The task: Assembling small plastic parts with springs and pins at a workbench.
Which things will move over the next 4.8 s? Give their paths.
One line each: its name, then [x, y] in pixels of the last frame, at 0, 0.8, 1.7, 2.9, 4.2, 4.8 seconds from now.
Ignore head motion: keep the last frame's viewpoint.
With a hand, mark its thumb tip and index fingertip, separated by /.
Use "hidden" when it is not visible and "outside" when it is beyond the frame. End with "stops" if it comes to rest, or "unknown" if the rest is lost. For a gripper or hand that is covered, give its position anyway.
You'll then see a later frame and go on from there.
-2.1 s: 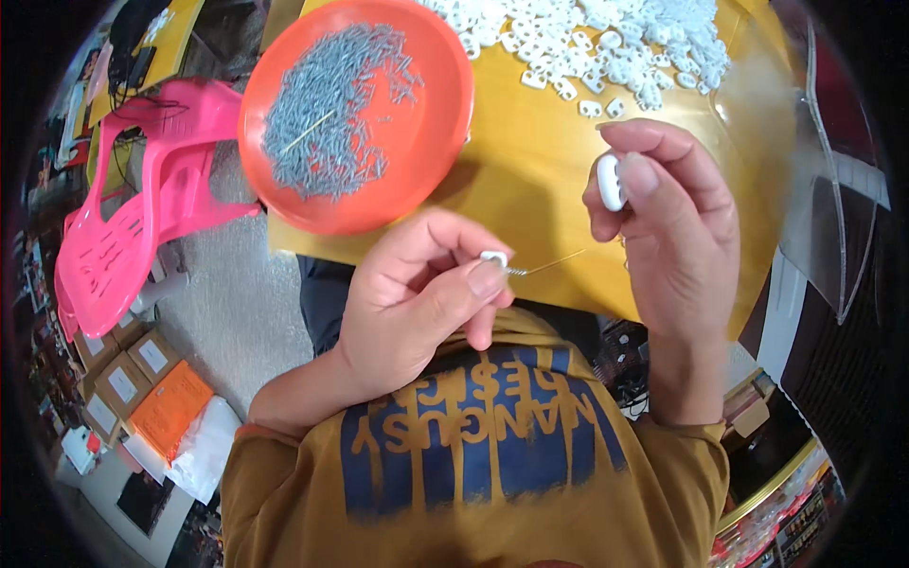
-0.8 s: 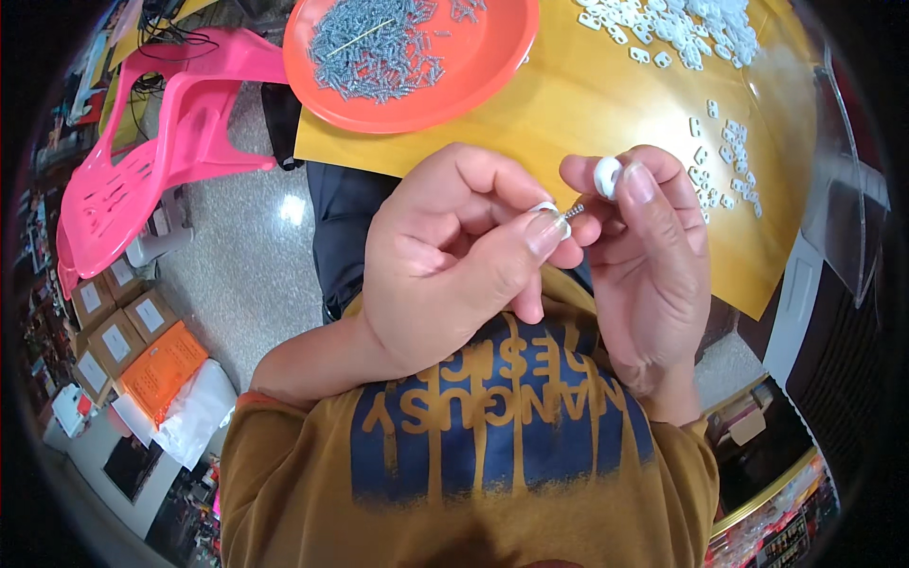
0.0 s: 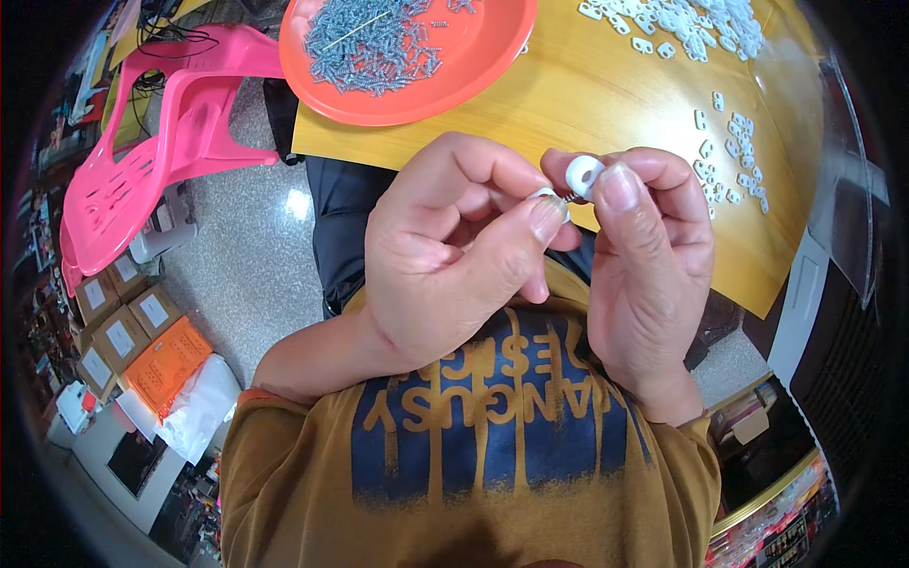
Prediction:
white oval cord-lock housing: [584, 176] [579, 184] [566, 196] [562, 225] [568, 225] [560, 235]
white cord-lock insert with spring: [550, 202] [547, 204] [549, 218] [549, 241] [552, 246] [555, 256]
left hand: [535, 210]/[536, 189] [543, 216]/[534, 192] [535, 240]/[557, 155] [530, 259]/[556, 195] [532, 256]/[556, 185] [524, 265]/[553, 199]
right hand: [625, 182]/[617, 167] [604, 208]/[609, 178] [588, 215]/[591, 186] [562, 276]/[576, 210] [561, 265]/[583, 204] [549, 277]/[570, 216]

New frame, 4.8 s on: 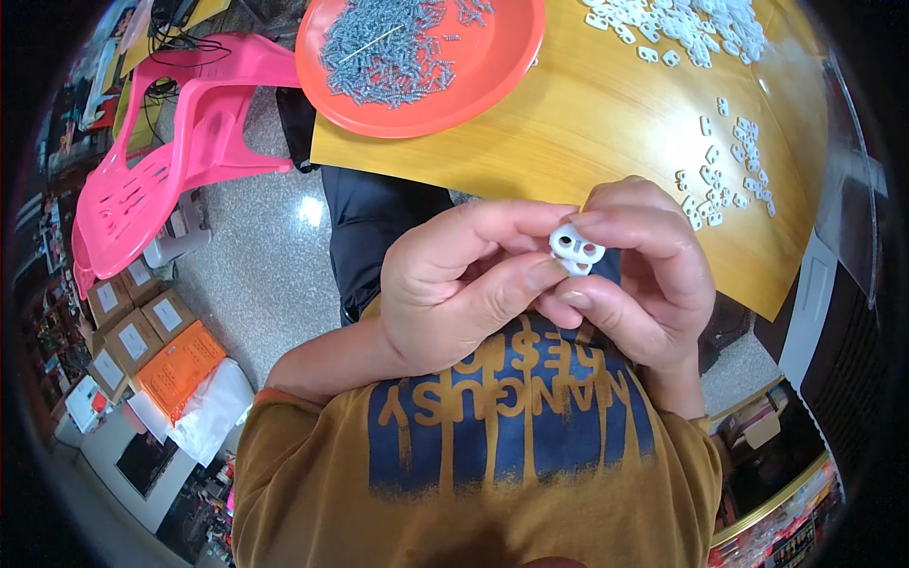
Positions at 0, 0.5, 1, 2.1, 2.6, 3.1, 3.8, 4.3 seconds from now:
white oval cord-lock housing: [577, 244] [596, 263] [590, 261] [589, 264] [594, 269] [595, 277] [586, 272] [586, 264]
white cord-lock insert with spring: [572, 264] [584, 280] [580, 277] [578, 281] [589, 290] [593, 293] [586, 284] [585, 270]
left hand: [543, 273]/[570, 211] [554, 289]/[591, 227] [560, 282]/[596, 225] [551, 291]/[579, 230] [563, 309]/[579, 229] [566, 300]/[584, 245] [555, 288]/[573, 247] [557, 281]/[577, 239]
right hand: [567, 284]/[587, 227] [574, 299]/[602, 238] [569, 300]/[597, 240] [569, 305]/[600, 245] [597, 322]/[600, 244] [619, 329]/[603, 252] [609, 320]/[597, 247] [604, 299]/[599, 242]

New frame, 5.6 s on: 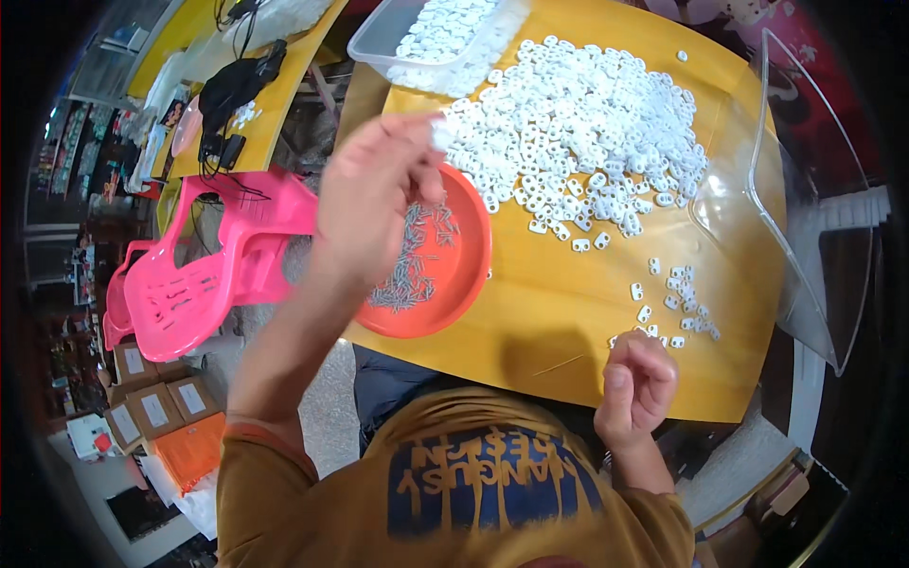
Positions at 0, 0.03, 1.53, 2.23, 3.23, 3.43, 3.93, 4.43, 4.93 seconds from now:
white two-hole cord-lock insert: [636, 291] [636, 291] [622, 299] hidden [495, 379] stops
left hand: [424, 140]/[445, 134] [418, 126]/[439, 121] [608, 304]/[623, 290] [541, 359]/[561, 345] [494, 390]/[508, 374] [494, 394]/[511, 378] [493, 394]/[513, 378] [494, 397]/[513, 378] [491, 392]/[505, 378]
right hand: [612, 370]/[628, 345] [616, 373]/[632, 349] [644, 388]/[661, 379] [658, 263]/[665, 246] [454, 267]/[445, 258] [456, 263]/[443, 249] [458, 244]/[447, 235] [461, 247]/[444, 235] [458, 235]/[442, 229]

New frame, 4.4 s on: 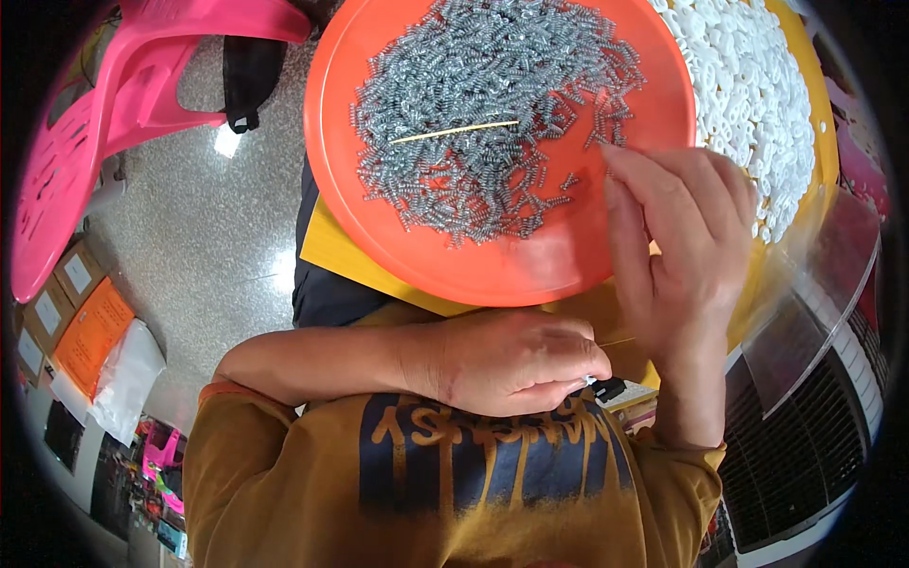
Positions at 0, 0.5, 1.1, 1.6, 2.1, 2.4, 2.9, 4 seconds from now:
white two-hole cord-lock insert: [589, 381] [591, 380] [589, 377] [588, 393] [613, 419] [607, 436] [593, 442] [563, 390]
small metal spring: hidden hidden hidden [645, 294] [619, 417] [619, 424] [601, 439] [581, 404]
left hand: [566, 389]/[600, 375] [568, 385]/[595, 376] [573, 382]/[600, 372] [564, 406]/[598, 373] [588, 432]/[622, 403] [585, 444]/[618, 422] [574, 447]/[603, 433] [547, 398]/[567, 389]
right hand: [634, 187]/[628, 157] [631, 161]/[624, 141] [631, 131]/[621, 125] [655, 299]/[716, 272] [633, 415]/[687, 402] [631, 420]/[677, 415] [618, 434]/[656, 433] [594, 411]/[617, 413]

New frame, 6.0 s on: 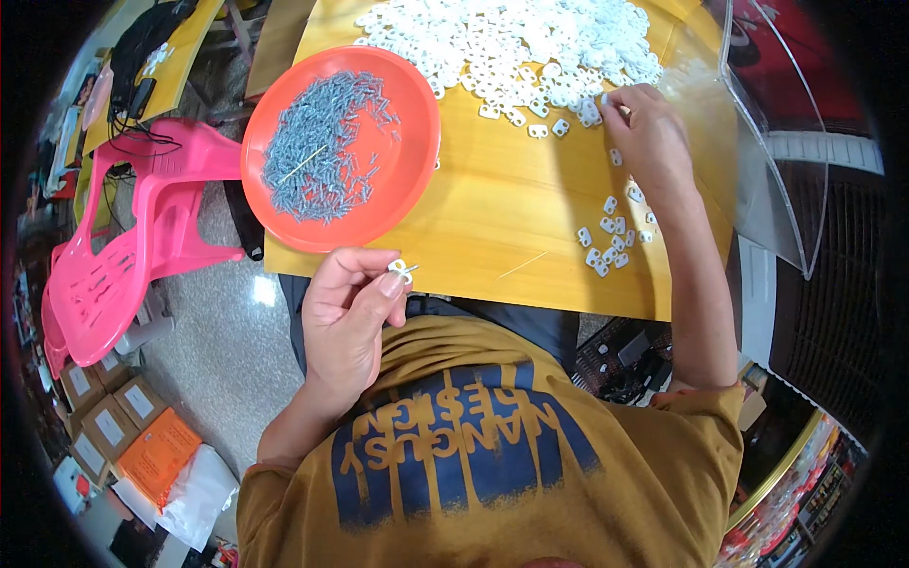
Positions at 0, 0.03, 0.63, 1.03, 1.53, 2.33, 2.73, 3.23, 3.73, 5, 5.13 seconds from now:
white two-hole cord-lock insert: [401, 271] [400, 273] [407, 281] [410, 297] [420, 308] [433, 311] [434, 311] [434, 312] [436, 319] [439, 335] [441, 333]
small metal spring: [412, 268] [411, 270] [422, 277] [429, 295] [438, 306] [446, 310] [445, 309] [445, 311] [447, 317] [450, 332] [452, 331]
white oval cord-lock housing: [606, 101] [606, 101] [615, 94] [533, 234] [473, 294] [469, 306] [465, 301] [462, 301] [464, 307] [477, 317] [471, 318]
left hand: [391, 279]/[391, 259] [392, 280]/[392, 259] [393, 290]/[397, 266] [400, 309]/[403, 278] [411, 317]/[414, 290] [424, 323]/[427, 291] [425, 319]/[427, 292] [425, 322]/[428, 294] [428, 329]/[427, 302] [437, 339]/[427, 316] [437, 337]/[428, 315]
right hand: [614, 107]/[617, 99] [614, 107]/[617, 100] [626, 101]/[620, 81] [560, 240]/[536, 193] [490, 310]/[490, 274] [477, 321]/[473, 310] [477, 316]/[461, 305] [472, 329]/[465, 292] [470, 332]/[467, 297] [480, 343]/[479, 310] [480, 339]/[476, 311]

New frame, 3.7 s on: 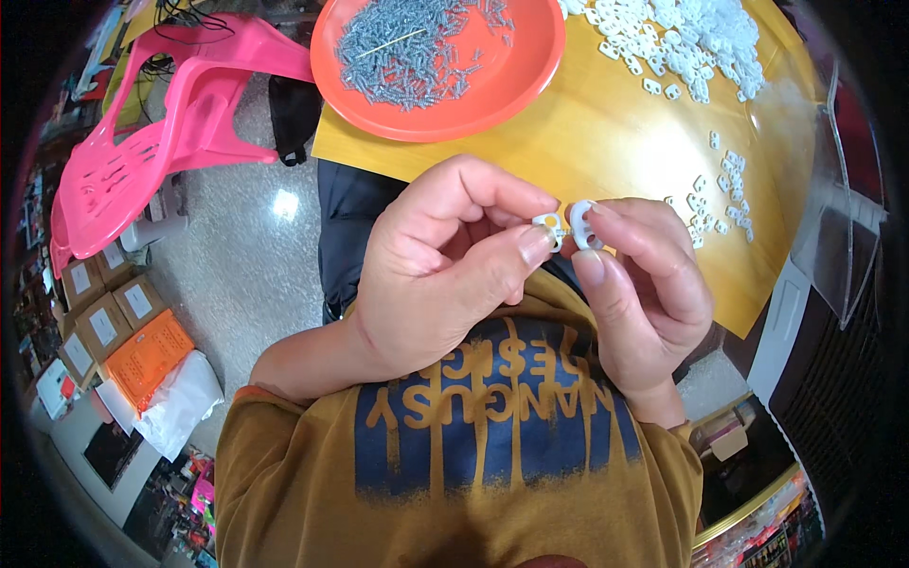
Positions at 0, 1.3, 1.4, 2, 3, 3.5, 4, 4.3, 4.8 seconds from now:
white two-hole cord-lock insert: [548, 231] [555, 250] [555, 250] [568, 254] [579, 274] [584, 275] stops
small metal spring: [562, 233] [570, 250] [569, 250] hidden hidden hidden hidden hidden hidden
white oval cord-lock housing: [585, 226] [596, 242] [589, 241] [590, 242] [592, 260] stops
left hand: [537, 241]/[541, 209] [550, 255]/[546, 223] [547, 254]/[544, 223] [547, 267]/[558, 235] [551, 283]/[580, 227] [555, 283]/[579, 231] [558, 286]/[577, 239] [558, 286]/[576, 244] [558, 301]/[581, 240]
right hand: [575, 261]/[594, 215] [582, 276]/[603, 234] [582, 273]/[601, 234] [582, 273]/[596, 232] [568, 297]/[596, 238] [571, 292]/[598, 228] [576, 289]/[593, 227] [579, 286]/[590, 230] [579, 297]/[602, 221]

